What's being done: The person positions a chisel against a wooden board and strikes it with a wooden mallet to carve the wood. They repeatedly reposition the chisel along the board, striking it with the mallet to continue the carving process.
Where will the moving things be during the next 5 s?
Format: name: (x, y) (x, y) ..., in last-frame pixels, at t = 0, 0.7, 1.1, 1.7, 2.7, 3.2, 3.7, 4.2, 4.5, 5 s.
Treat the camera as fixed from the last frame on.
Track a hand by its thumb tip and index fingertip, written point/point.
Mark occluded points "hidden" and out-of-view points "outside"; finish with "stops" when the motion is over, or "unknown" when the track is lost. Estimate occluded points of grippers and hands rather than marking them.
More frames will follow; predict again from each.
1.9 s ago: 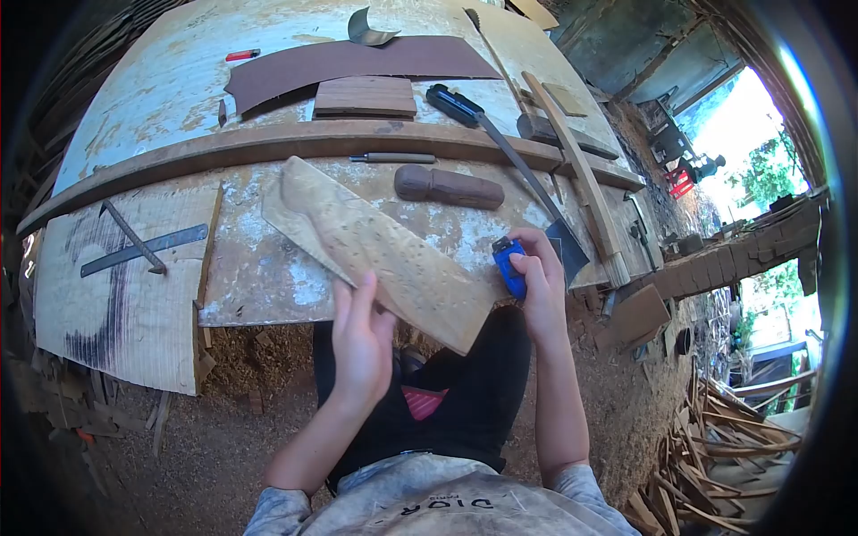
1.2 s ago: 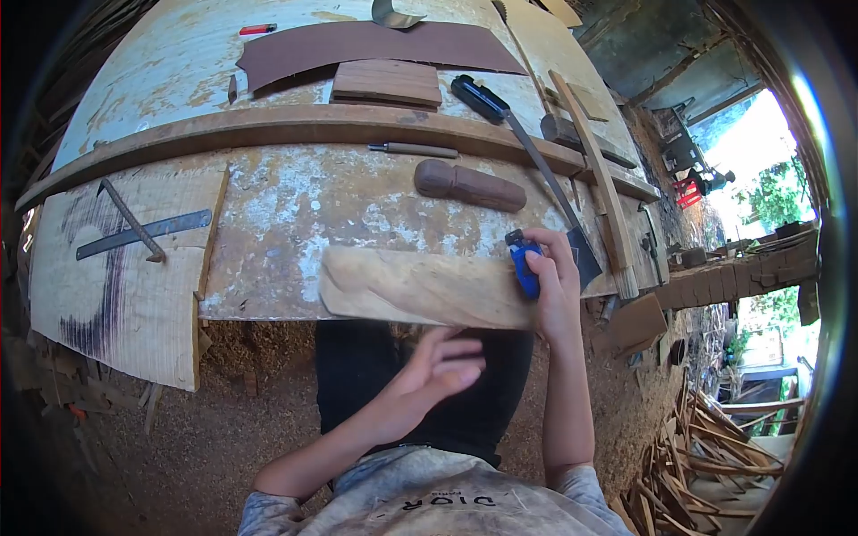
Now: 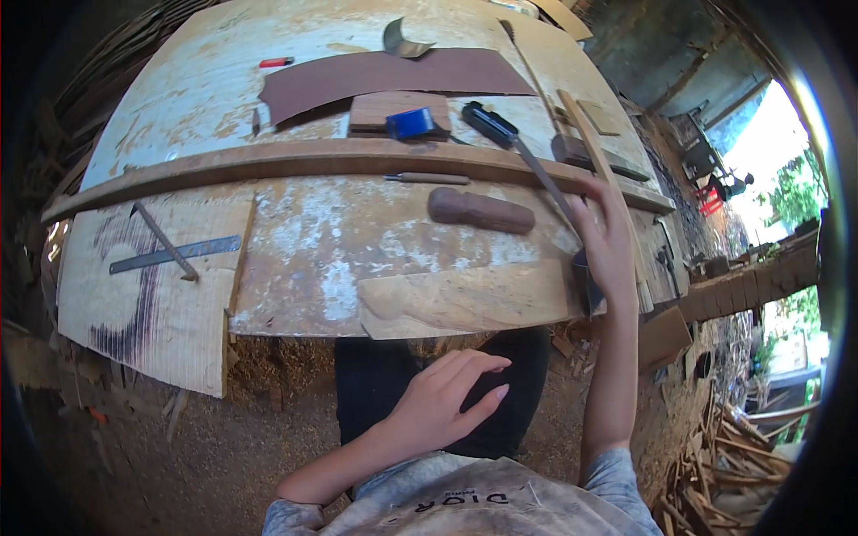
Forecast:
dark wooden mallet: (481, 210) (481, 210) (481, 210) (481, 210) (481, 210) (481, 210) (481, 210) (479, 209) (551, 209) (569, 276)
slim metal chisel: (429, 178) (429, 178) (429, 178) (429, 178) (429, 178) (429, 178) (429, 178) (446, 179) (452, 179) (490, 232)
left hand: (500, 394)/(503, 361) (541, 357)/(550, 305) (567, 353)/(560, 302) (663, 387)/(671, 392) (492, 337)/(492, 330) (541, 295)/(546, 267) (520, 274)/(521, 244) (438, 196)/(453, 166) (440, 200)/(458, 176) (439, 192)/(451, 184)
right hand: (577, 203)/(582, 181) (612, 309)/(624, 289) (628, 328)/(651, 304) (728, 303)/(727, 281) (619, 316)/(626, 298) (603, 318)/(610, 299) (593, 307)/(597, 301) (499, 228)/(507, 196) (569, 243)/(587, 205) (597, 308)/(624, 275)

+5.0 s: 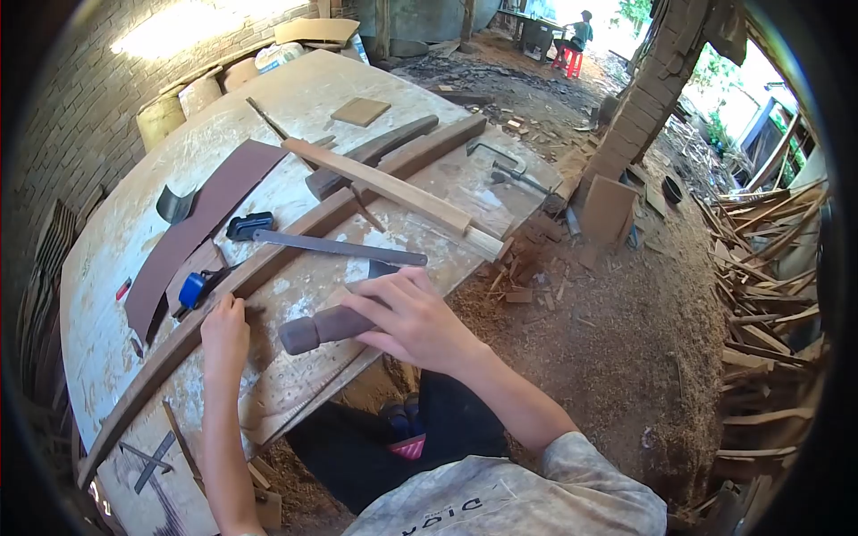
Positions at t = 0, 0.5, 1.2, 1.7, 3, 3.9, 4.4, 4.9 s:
dark wooden mallet: (332, 324) (432, 315) (409, 336) (410, 317) (382, 336) (402, 298) (418, 293) (419, 279)
slim metal chisel: (288, 319) (341, 342) (340, 337) (340, 334) (333, 334) stops
left hand: (235, 324)/(238, 311) (355, 354)/(352, 332) (352, 338)/(332, 332) (350, 333)/(329, 330) (339, 331)/(323, 327) (337, 335)/(320, 334) (338, 336)/(320, 335) (329, 335)/(316, 334)
right hand: (364, 337)/(351, 298) (417, 337)/(430, 305) (390, 364)/(402, 328) (392, 348)/(401, 314) (376, 370)/(383, 342) (396, 324)/(397, 295) (417, 314)/(406, 287) (418, 301)/(405, 270)

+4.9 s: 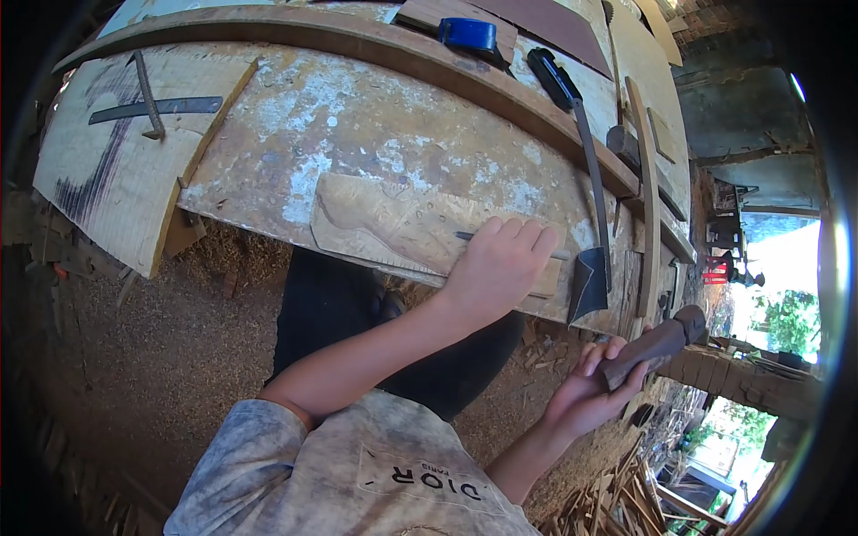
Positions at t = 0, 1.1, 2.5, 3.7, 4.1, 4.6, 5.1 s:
dark wooden mallet: (652, 347) (565, 310) (604, 316) (588, 321) (582, 317) (577, 315) (536, 327)
slim metal chisel: (512, 245) (507, 243) (495, 238) (495, 241) stops
left hand: (536, 260)/(536, 248) (533, 260)/(533, 244) (519, 255)/(522, 239) (538, 264)/(531, 249) (537, 279)/(529, 260) (536, 281)/(524, 259) (528, 274)/(521, 256)
right hand: (645, 364)/(648, 325) (566, 339)/(566, 307) (598, 344)/(588, 309) (581, 346)/(582, 306) (572, 344)/(574, 312) (560, 343)/(576, 309) (511, 352)/(535, 313)

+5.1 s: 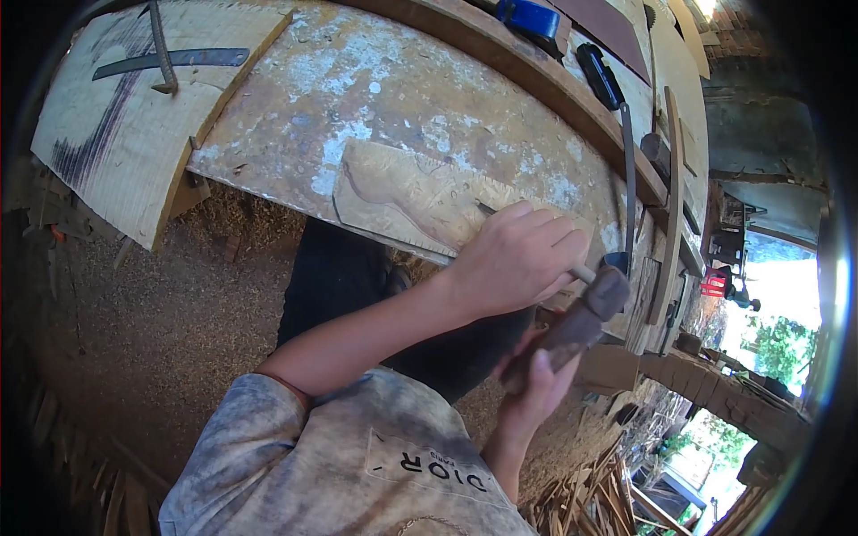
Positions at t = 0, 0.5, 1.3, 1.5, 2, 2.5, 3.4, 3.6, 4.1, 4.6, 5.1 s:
dark wooden mallet: (568, 330) (630, 370) (601, 370) (615, 342) (589, 333) (578, 323) (581, 324) (579, 324) (574, 320) (569, 323) (633, 365)
slim metal chisel: (535, 241) (533, 240) (528, 233) (523, 229) (520, 228) (524, 234) (526, 235) (527, 236) (528, 233) stops
left hand: (566, 276)/(565, 258) (557, 272)/(562, 251) (554, 264)/(556, 243) (549, 257)/(551, 237) (552, 260)/(555, 237) (567, 260)/(558, 248) (575, 261)/(559, 251) (576, 261)/(558, 252) (576, 254)/(561, 246) (580, 250)/(563, 242) (576, 248)/(563, 235)
right hand: (544, 354)/(566, 314) (608, 388)/(621, 339) (572, 354)/(573, 313) (602, 355)/(595, 311) (579, 342)/(572, 305) (573, 342)/(557, 302) (563, 349)/(559, 303) (561, 347)/(558, 303) (551, 348)/(549, 303) (542, 350)/(542, 305) (610, 391)/(626, 329)

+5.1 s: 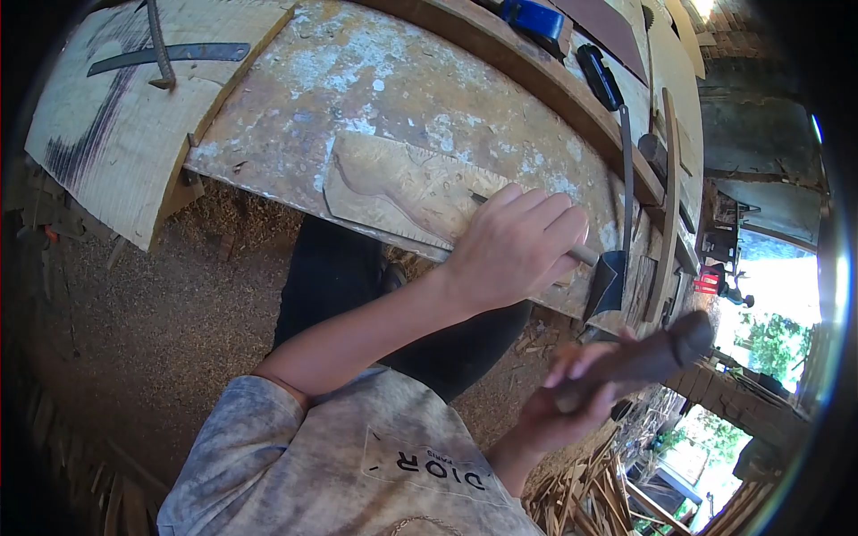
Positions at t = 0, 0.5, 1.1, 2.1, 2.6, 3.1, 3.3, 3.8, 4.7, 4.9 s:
dark wooden mallet: (634, 362) (602, 327) (580, 319) (615, 330) (550, 317) (576, 321) (557, 311) (589, 317) (575, 320) (574, 333)
slim metal chisel: (534, 228) (533, 229) (531, 228) (544, 234) (560, 245) (556, 239) (558, 239) (560, 242) (562, 227) (564, 227)
left hand: (578, 248)/(566, 235) (562, 255)/(563, 237) (571, 248)/(562, 236) (571, 239)/(554, 241) (575, 243)/(551, 248) (574, 234)/(546, 237) (574, 239)/(550, 243) (572, 243)/(555, 245) (560, 238)/(577, 222) (561, 237)/(578, 225)
right hand: (613, 388)/(626, 327) (563, 347)/(590, 299) (575, 358)/(587, 311) (578, 346)/(586, 312) (522, 362)/(521, 316) (548, 358)/(567, 317) (539, 359)/(542, 315) (566, 362)/(567, 314) (553, 360)/(553, 319) (558, 366)/(557, 330)

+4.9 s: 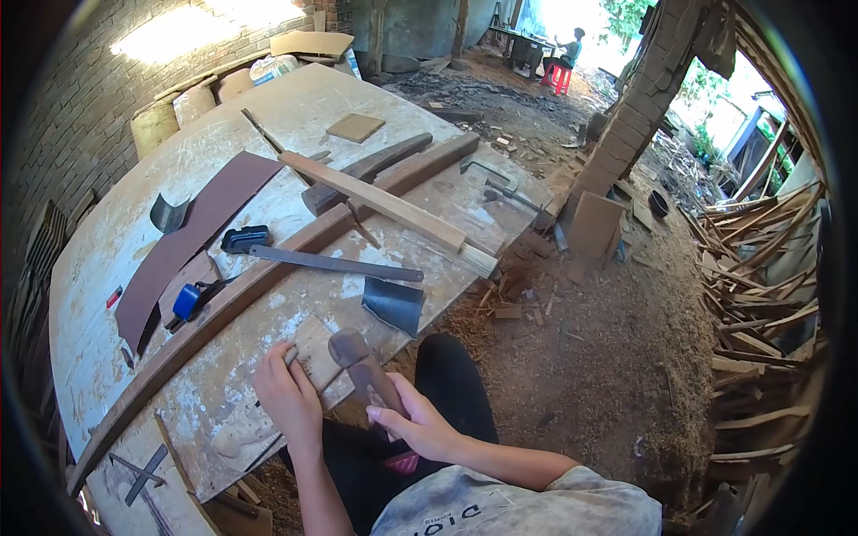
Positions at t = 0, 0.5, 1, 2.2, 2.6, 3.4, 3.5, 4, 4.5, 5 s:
dark wooden mallet: (367, 378) (374, 387) (359, 383) (361, 357) (364, 356) (353, 359) (351, 359) (353, 361) (348, 366) (349, 372)
slim metal chisel: (284, 362) (285, 371) (297, 374) (306, 386) (298, 372) (287, 375) (287, 375) (289, 376) (286, 377) (277, 378)
left hand: (292, 365)/(289, 348) (304, 359)/(295, 337) (324, 376)/(314, 352) (340, 392)/(317, 377) (324, 370)/(303, 359) (308, 371)/(285, 354) (308, 371)/(284, 353) (310, 373)/(285, 355) (306, 373)/(281, 356) (291, 367)/(274, 370)
right hand: (371, 410)/(369, 386) (376, 416)/(374, 396) (359, 409)/(361, 379) (358, 385)/(363, 345) (358, 381)/(365, 344) (346, 387)/(356, 349) (345, 388)/(356, 349) (348, 388)/(355, 353) (343, 394)/(353, 356) (330, 412)/(353, 330)

